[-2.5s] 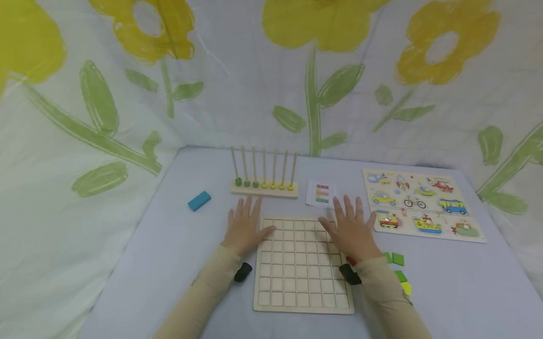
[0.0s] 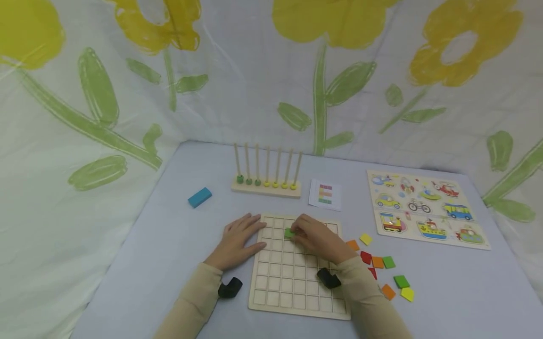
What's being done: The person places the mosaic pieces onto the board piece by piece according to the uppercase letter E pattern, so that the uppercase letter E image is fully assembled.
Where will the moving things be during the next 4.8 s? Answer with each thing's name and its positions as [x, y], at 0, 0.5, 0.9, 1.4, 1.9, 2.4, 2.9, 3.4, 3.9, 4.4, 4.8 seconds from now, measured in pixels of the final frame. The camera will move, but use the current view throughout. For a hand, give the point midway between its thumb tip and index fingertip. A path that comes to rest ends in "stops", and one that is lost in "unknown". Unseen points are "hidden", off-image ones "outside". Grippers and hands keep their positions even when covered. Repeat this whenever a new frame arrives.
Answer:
yellow square tile: [366, 239] [366, 239] [366, 239] [366, 239] [366, 238] [365, 236] [338, 231] [307, 234] [300, 236] stops
right hand: [288, 237] [286, 238] [286, 238] [338, 228] [362, 242] [361, 241] [334, 235] [303, 237] [298, 237] [297, 238] [317, 240]

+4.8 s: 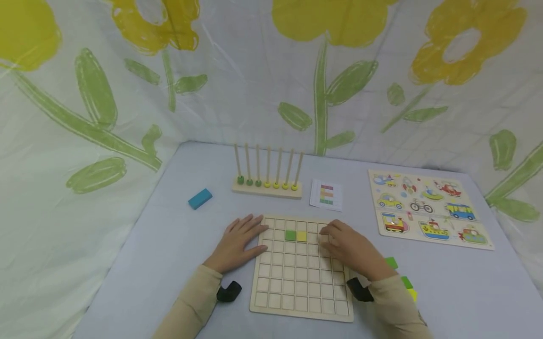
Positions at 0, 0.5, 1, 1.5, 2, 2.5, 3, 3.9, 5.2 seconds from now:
yellow square tile: [412, 295] [412, 295] [410, 293] [392, 273] [403, 280] [381, 257] [333, 239] [312, 236] [312, 235]
green square tile: [406, 282] [406, 282] [406, 282] [384, 270] [383, 272] [383, 272] hidden hidden [384, 270]
right hand: [318, 241] [395, 277] [403, 293] [385, 277] [400, 283] [377, 262] [332, 242] [310, 240] [378, 277]

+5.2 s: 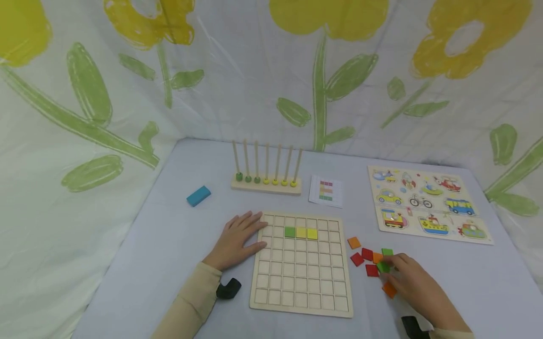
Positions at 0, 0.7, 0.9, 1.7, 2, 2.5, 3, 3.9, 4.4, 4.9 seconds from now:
green square tile: [384, 266] [384, 268] [378, 261] [319, 244] [301, 244] [292, 244] stops
right hand: [378, 273] [377, 273] [372, 267] [318, 249] [299, 249] [290, 249] [285, 248] [300, 246] [373, 256] [385, 259]

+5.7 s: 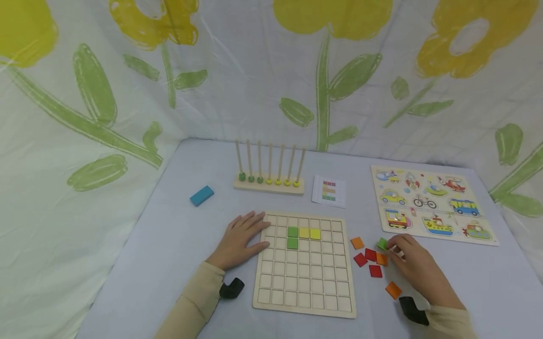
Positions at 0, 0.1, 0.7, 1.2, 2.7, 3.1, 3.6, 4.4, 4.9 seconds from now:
green square tile: [383, 244] [374, 242] [325, 247] [295, 253] stops
orange square tile: [382, 259] [382, 259] [382, 259] [382, 259] hidden [381, 258] [381, 257] [368, 252] [325, 253]
right hand: [382, 253] [372, 251] [326, 257] [295, 262] [336, 252] [376, 261] [377, 262] [364, 257] [322, 258]

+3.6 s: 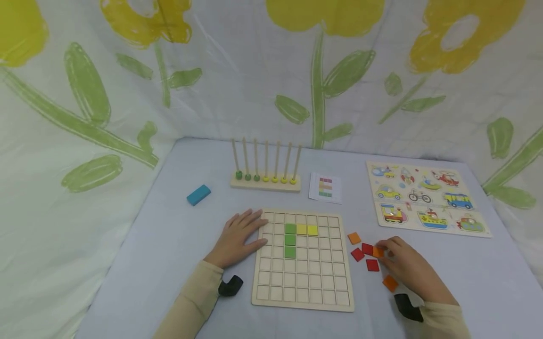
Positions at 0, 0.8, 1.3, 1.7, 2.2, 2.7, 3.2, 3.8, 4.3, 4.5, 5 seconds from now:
orange square tile: [378, 251] [365, 248] [322, 249] [306, 253] stops
orange square tile: [354, 238] [354, 238] [354, 238] [354, 238] [354, 238] [354, 238] [354, 238] [354, 237] [356, 237] [355, 237] [336, 242]
right hand: [373, 257] [361, 252] [319, 254] [303, 256] [298, 256] [298, 256] [309, 252] [350, 240] [352, 239] [352, 239] [333, 245]

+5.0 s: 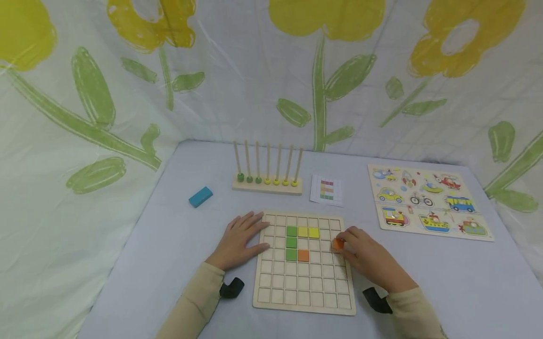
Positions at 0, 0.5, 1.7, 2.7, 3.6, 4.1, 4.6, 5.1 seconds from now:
orange square tile: [338, 245] [319, 256] [315, 256] [315, 256] [315, 256] hidden hidden hidden
orange square tile: [392, 285] [392, 285] [392, 285] [388, 281] [335, 271] [295, 266] [291, 268] [290, 267]
right hand: [334, 248] [315, 260] [311, 260] [383, 286] [331, 278] [292, 272] [286, 272] [286, 272]

